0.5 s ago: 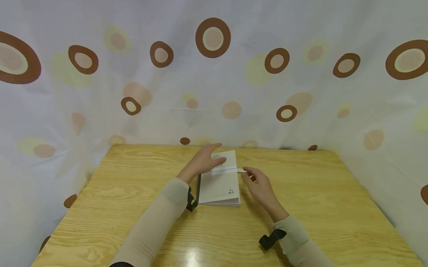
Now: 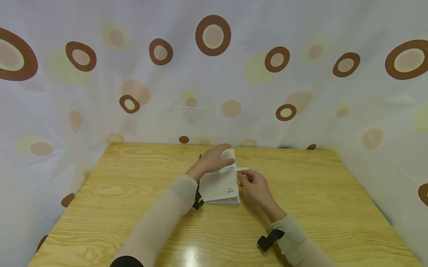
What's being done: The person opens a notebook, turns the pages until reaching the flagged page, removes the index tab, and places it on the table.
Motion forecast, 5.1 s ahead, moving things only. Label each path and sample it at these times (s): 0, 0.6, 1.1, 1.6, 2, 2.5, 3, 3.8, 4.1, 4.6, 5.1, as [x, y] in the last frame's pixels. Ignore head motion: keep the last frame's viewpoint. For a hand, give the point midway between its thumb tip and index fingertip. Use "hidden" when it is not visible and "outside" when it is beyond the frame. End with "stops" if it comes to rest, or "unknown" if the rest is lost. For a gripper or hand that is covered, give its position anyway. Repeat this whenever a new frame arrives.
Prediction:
white lined notebook: [219, 178] [219, 179] [220, 179] [219, 178] [218, 178] [215, 177] [212, 177] [209, 176] [207, 176] [205, 176] [202, 176]
left hand: [240, 151] [246, 157] [246, 160] [243, 155] [238, 149] [228, 145] [218, 145] [202, 149] [197, 152] [190, 156] [182, 162]
right hand: [244, 172] [243, 179] [242, 180] [240, 175] [235, 172] [227, 169] [217, 172] [216, 173] [223, 168] [228, 163] [233, 160]

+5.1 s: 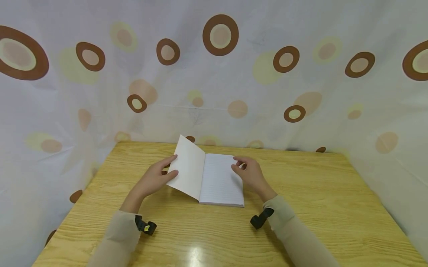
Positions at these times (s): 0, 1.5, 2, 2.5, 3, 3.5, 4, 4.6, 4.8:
left hand: [187, 162] [177, 175] [177, 177] unknown
right hand: [239, 161] [245, 164] [246, 163] [243, 152] [238, 153] [240, 157] stops

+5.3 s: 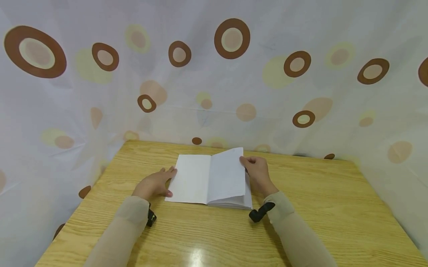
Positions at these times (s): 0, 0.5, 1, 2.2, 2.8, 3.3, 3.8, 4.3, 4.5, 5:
right hand: [248, 158] [243, 161] [238, 161] [223, 168] [212, 177] [208, 185] [207, 188] [206, 189] [209, 186] [222, 178]

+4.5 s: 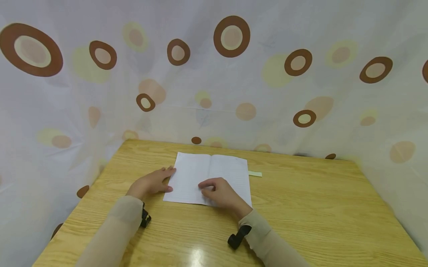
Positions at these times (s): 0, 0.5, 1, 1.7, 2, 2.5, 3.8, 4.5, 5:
right hand: [208, 187] [221, 178] [234, 172] [245, 170] [246, 170] [248, 174] [250, 170] [249, 167] [248, 165]

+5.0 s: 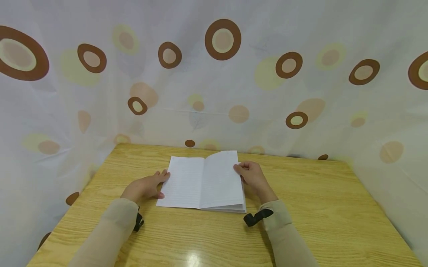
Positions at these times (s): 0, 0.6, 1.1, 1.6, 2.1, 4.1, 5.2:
right hand: [242, 167] [239, 164] [234, 168] [228, 167] [222, 169] [201, 189] [201, 193]

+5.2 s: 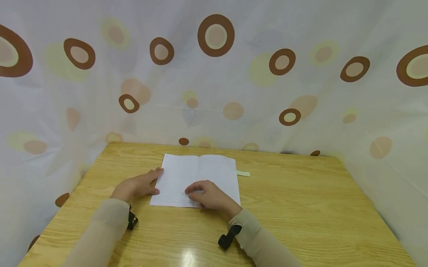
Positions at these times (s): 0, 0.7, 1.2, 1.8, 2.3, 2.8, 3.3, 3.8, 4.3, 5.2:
right hand: [195, 191] [213, 178] [225, 174] [233, 171] [238, 170] [239, 171] [240, 174] [240, 170] [239, 164] [237, 162]

